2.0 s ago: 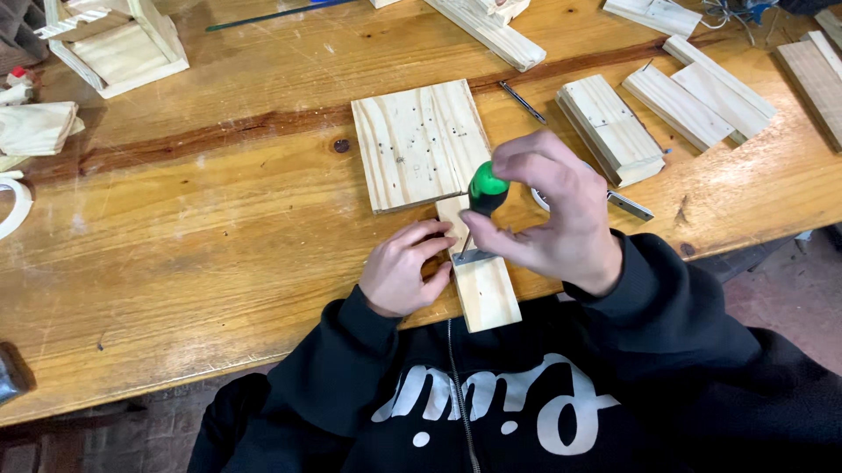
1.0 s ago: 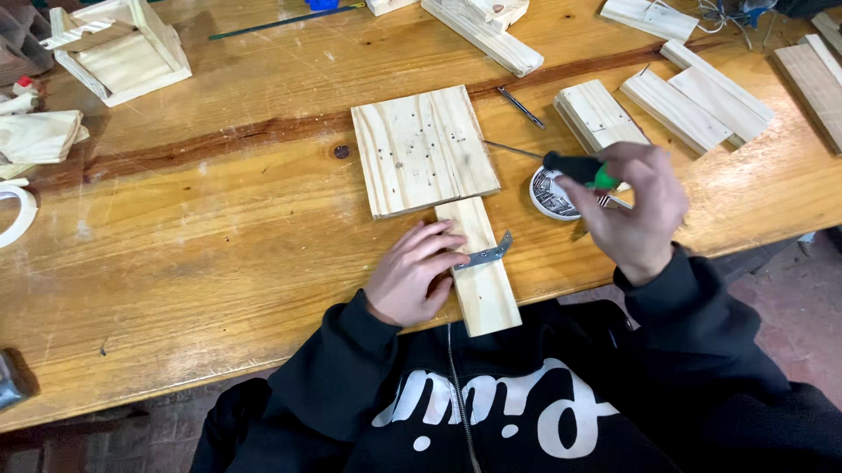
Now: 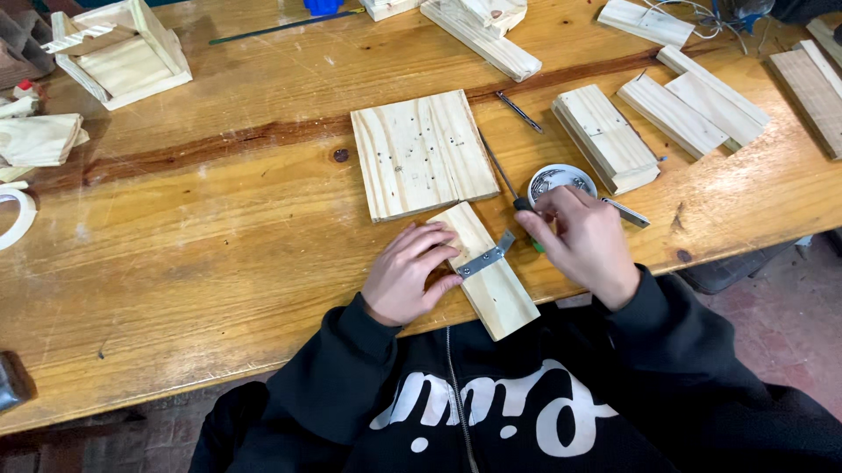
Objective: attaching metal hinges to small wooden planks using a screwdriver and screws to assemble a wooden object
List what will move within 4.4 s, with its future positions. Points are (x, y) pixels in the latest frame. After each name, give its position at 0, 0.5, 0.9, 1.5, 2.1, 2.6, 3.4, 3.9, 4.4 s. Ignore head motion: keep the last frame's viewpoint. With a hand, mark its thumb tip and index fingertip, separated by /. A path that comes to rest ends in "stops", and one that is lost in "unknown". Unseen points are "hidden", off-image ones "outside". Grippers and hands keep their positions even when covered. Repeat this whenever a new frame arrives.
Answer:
small wooden plank with metal bracket: (484, 271) (484, 268) (455, 255) (453, 272) (448, 260) (496, 191) (505, 155) (460, 167) (430, 190)
square wooden board with holes: (422, 155) (422, 155) (422, 155) (422, 155) (422, 155) (418, 152) (431, 202) (443, 251) (445, 266)
left hand: (463, 279)/(459, 255) (459, 260)/(442, 241) (461, 251)/(440, 267) (445, 256)/(442, 259) (425, 232)/(433, 238) (427, 184)/(415, 160) (456, 246)/(433, 210) (463, 283)/(442, 250) (448, 274)/(426, 229)
right hand: (522, 215)/(544, 214) (496, 233)/(494, 235) (489, 230)/(482, 229) (439, 266)/(421, 222) (455, 274)/(450, 238) (497, 201)/(506, 167) (504, 164)/(517, 135) (461, 173)/(452, 141) (440, 187)/(426, 168)

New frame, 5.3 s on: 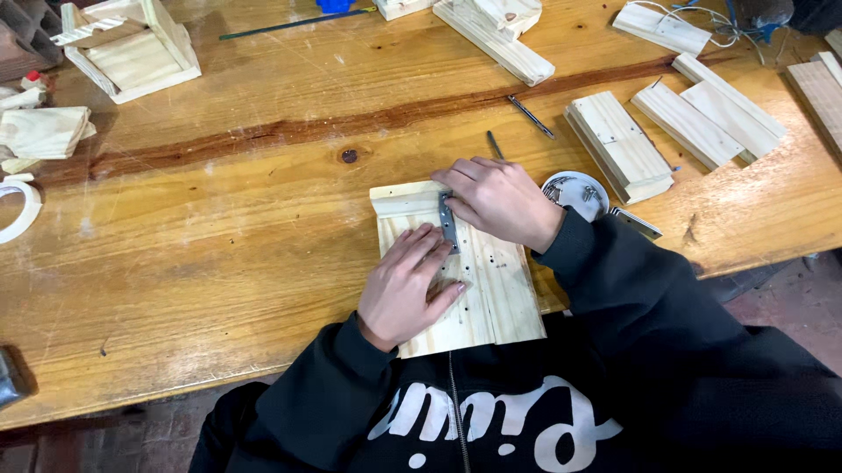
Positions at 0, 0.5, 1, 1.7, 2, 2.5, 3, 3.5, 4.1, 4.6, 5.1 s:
right hand: (447, 203)/(442, 181) (457, 201)/(446, 177) (586, 222)/(594, 222) (576, 212)/(569, 207) (578, 208)/(574, 205) (472, 241)/(471, 241) (463, 244)/(466, 248) (459, 241)/(468, 242) (461, 247)/(466, 250) (460, 254)/(470, 245) (472, 244)/(482, 231)

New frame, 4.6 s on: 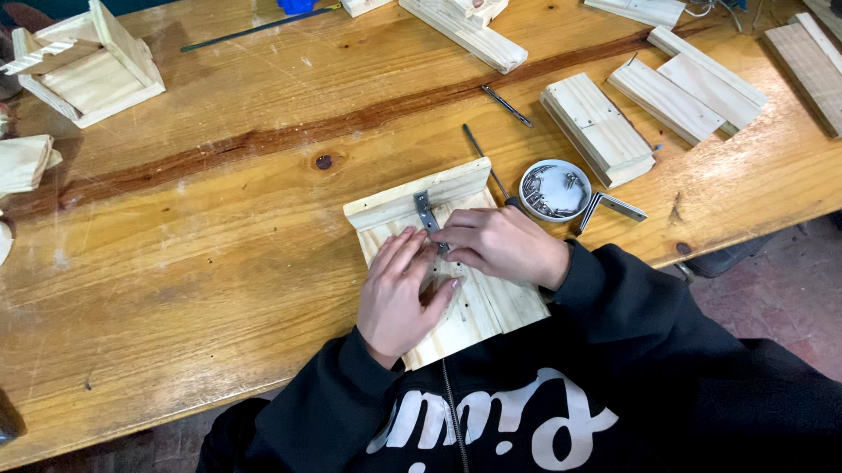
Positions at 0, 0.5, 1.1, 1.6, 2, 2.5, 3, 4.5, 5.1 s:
green and black screwdriver: (507, 197) (507, 197) (519, 196) (582, 220) (494, 187) (480, 185) (447, 174) (443, 179) (447, 185)
right hand: (443, 257)/(452, 247) (454, 246)/(464, 231) (536, 235)/(544, 212) (613, 221)/(685, 188) (514, 180)/(542, 122) (492, 176)/(517, 121) (450, 161)/(449, 105) (454, 180)/(443, 118) (426, 191)/(451, 125)

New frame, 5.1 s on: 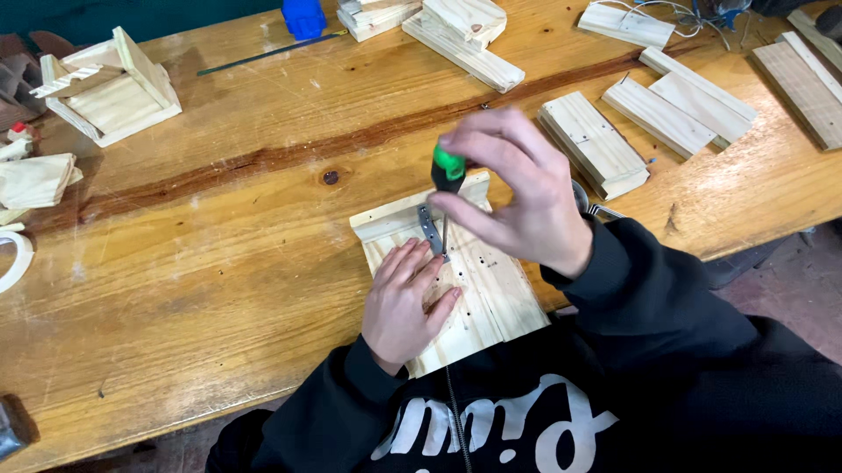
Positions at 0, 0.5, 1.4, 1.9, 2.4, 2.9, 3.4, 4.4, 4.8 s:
green and black screwdriver: (446, 194) (448, 194) (445, 193) (449, 192) (456, 194) (539, 195) (550, 230) (520, 228) (520, 228)
right hand: (426, 199)/(449, 138) (453, 192)/(447, 147) (447, 190)/(447, 135) (433, 180)/(448, 141) (450, 183)/(468, 135) (547, 205)/(567, 144) (551, 257)/(575, 251) (539, 201)/(540, 204) (532, 205)/(533, 209)

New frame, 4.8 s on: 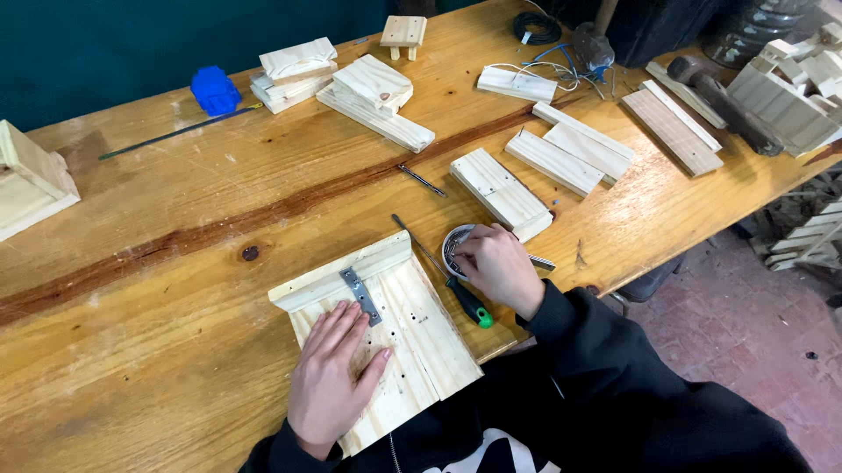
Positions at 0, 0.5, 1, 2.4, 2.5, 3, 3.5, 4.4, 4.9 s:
green and black screwdriver: (449, 279) (449, 279) (449, 279) (449, 279) (451, 280) (474, 250) (435, 252) (356, 241) (336, 243)
right hand: (455, 256)/(457, 259) (453, 262)/(450, 260) (367, 296)/(365, 296) (458, 312)/(466, 287) (458, 321)/(463, 283) (482, 273)/(496, 248) (461, 253)/(492, 201) (344, 231)/(354, 186) (326, 250)/(310, 190)

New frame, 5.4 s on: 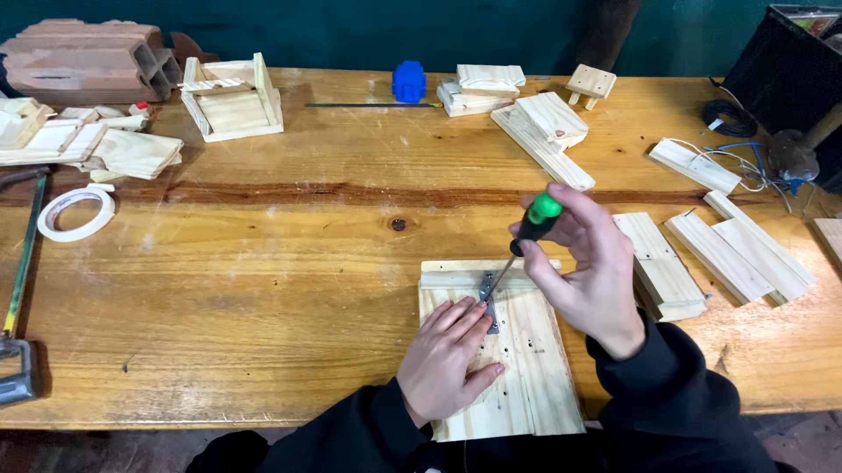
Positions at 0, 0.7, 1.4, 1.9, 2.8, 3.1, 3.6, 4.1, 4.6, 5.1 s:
green and black screwdriver: (522, 243) (524, 237) (522, 246) (525, 247) (526, 246) (527, 250) (527, 249) (532, 250) (528, 241) (639, 304)
small wooden plank with metal bracket: (489, 273) (489, 273) (489, 273) (489, 273) (489, 273) (489, 273) (489, 273) (489, 270) (488, 263) (486, 257)
square wooden board with holes: (499, 359) (499, 359) (499, 359) (499, 359) (499, 359) (499, 359) (499, 359) (496, 347) (496, 338) (489, 333)
small metal screw: (485, 301) (491, 300) (490, 302) (495, 303) (495, 303) (495, 304) (497, 305) (501, 294) stops
left hand: (504, 366)/(491, 316) (503, 361)/(485, 319) (503, 366)/(485, 322) (502, 363)/(486, 321) (503, 363)/(486, 320) (503, 364)/(486, 321) (517, 405)/(489, 338) (517, 437)/(500, 346) (512, 423)/(498, 336) (506, 416)/(493, 339)
right hand: (528, 244)/(549, 193) (519, 233)/(553, 194) (515, 240)/(546, 207) (534, 247)/(551, 208) (512, 234)/(553, 203) (515, 233)/(554, 207) (532, 253)/(551, 207) (542, 242)/(568, 205) (529, 234)/(557, 196) (647, 319)/(697, 330)

